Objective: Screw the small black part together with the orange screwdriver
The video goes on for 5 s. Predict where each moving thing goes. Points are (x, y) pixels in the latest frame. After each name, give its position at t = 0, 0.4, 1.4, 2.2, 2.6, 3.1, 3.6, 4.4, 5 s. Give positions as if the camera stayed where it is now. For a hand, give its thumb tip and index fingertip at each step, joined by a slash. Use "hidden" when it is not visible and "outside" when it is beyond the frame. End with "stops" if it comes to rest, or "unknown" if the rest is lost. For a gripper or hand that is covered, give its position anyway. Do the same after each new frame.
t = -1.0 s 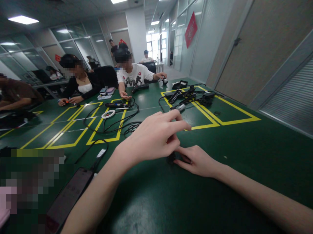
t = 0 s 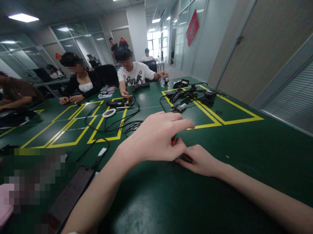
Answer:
orange and black screwdriver: (173, 142) (173, 141) (172, 139) (173, 138) (172, 138) (172, 142) (168, 137) stops
small black part: (180, 157) (178, 157) (175, 156) (174, 156) (174, 156) (172, 155) stops
left hand: (177, 138)/(189, 132) (179, 134)/(188, 129) (176, 131)/(189, 129) (176, 132)/(190, 129) (178, 134)/(192, 131) (197, 136)/(183, 144) (174, 114)/(171, 130) (170, 112)/(171, 129) (168, 111)/(171, 126)

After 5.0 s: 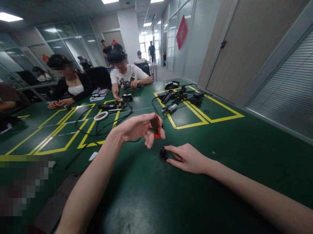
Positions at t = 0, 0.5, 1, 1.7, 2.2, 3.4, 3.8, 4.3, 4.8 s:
left hand: (156, 112)/(161, 127) (156, 118)/(162, 128) (156, 116)/(158, 128) (173, 123)/(160, 134) (164, 101)/(161, 131) (177, 128)/(159, 125) (166, 112)/(166, 128) (175, 118)/(159, 120) (172, 122)/(162, 121)

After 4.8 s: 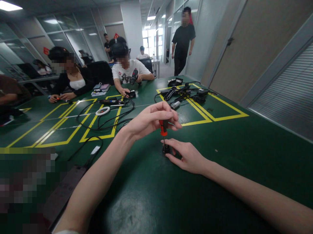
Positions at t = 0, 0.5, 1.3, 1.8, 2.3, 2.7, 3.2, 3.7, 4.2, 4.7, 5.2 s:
orange and black screwdriver: (164, 133) (164, 131) (167, 124) (163, 138) (162, 137) (162, 127) (162, 129) (165, 128) (166, 129) (168, 132) (168, 133)
left hand: (177, 117)/(167, 116) (176, 108)/(178, 120) (173, 121)/(177, 116) (167, 115)/(181, 111) (167, 116)/(177, 117) (166, 120)/(174, 120) (165, 122)/(172, 122) (169, 121)/(177, 123) (173, 124)/(180, 122) (175, 127)/(180, 124) (173, 126)/(184, 124)
right hand: (167, 154)/(160, 144) (168, 153)/(160, 144) (168, 153)/(161, 144) (168, 153)/(161, 144) (168, 154)/(161, 144) (168, 154)/(161, 144) (168, 154)/(161, 145) (168, 154)/(161, 145) (168, 154)/(162, 146) (170, 154)/(165, 149) (168, 153)/(165, 149)

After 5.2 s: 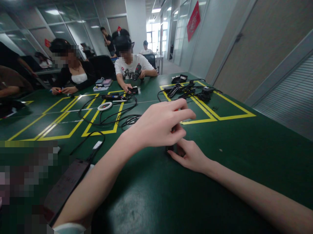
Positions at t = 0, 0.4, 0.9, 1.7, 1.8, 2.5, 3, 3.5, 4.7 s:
small black part: (172, 150) (173, 149) (174, 147) (174, 149) (173, 148) (173, 149) (170, 148) (171, 148) (178, 151)
left hand: (178, 123)/(189, 122) (179, 124)/(190, 122) (179, 120)/(192, 117) (180, 123)/(193, 119) (180, 122)/(194, 118) (181, 125)/(192, 120) (184, 123)/(193, 116) (177, 122)/(183, 120) (178, 126)/(189, 119)
right hand: (170, 150)/(168, 146) (171, 150)/(169, 147) (171, 153)/(167, 143) (169, 153)/(169, 148) (169, 153)/(168, 148) (168, 154)/(167, 148) (168, 155)/(169, 147) (169, 153)/(168, 144) (171, 148)/(175, 153)

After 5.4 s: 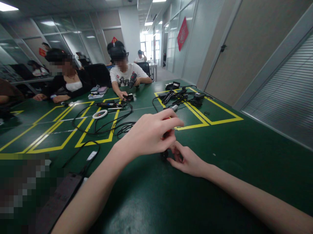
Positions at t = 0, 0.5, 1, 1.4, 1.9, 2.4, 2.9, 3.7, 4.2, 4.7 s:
small black part: (166, 155) (167, 156) (170, 157) (169, 156) (168, 155) (169, 155) (167, 153) (168, 154) (168, 155) (173, 156)
left hand: (171, 131)/(181, 129) (178, 134)/(183, 126) (172, 132)/(185, 121) (170, 132)/(185, 124) (173, 131)/(184, 126) (170, 133)/(181, 125) (175, 133)/(178, 126) (171, 128)/(180, 127) (173, 131)/(187, 123) (173, 134)/(185, 128)
right hand: (168, 160)/(172, 155) (167, 160)/(168, 151) (168, 160)/(167, 151) (167, 160)/(166, 152) (167, 160)/(165, 152) (167, 160)/(167, 155) (167, 160)/(164, 153) (167, 159)/(164, 153) (167, 159)/(165, 154) (167, 159)/(166, 155)

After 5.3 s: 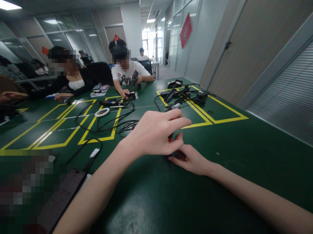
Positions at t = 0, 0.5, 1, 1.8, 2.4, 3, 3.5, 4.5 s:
orange and black screwdriver: (171, 138) (170, 139) (171, 137) (173, 135) (171, 136) (152, 143) (156, 153) (162, 153)
small black part: (175, 155) (175, 155) (171, 153) (171, 154) (171, 153) (171, 148) (177, 143) (188, 132)
left hand: (178, 133)/(186, 128) (175, 132)/(187, 128) (176, 128)/(189, 124) (182, 128)/(188, 124) (177, 128)/(188, 125) (161, 130)/(167, 126) (165, 148)/(171, 136) (166, 146)/(167, 145)
right hand: (169, 157)/(168, 153) (169, 158)/(168, 153) (170, 158)/(168, 153) (171, 159)/(169, 153) (168, 158)/(167, 153) (168, 154)/(166, 153) (176, 139)/(176, 143) (188, 123)/(184, 131)

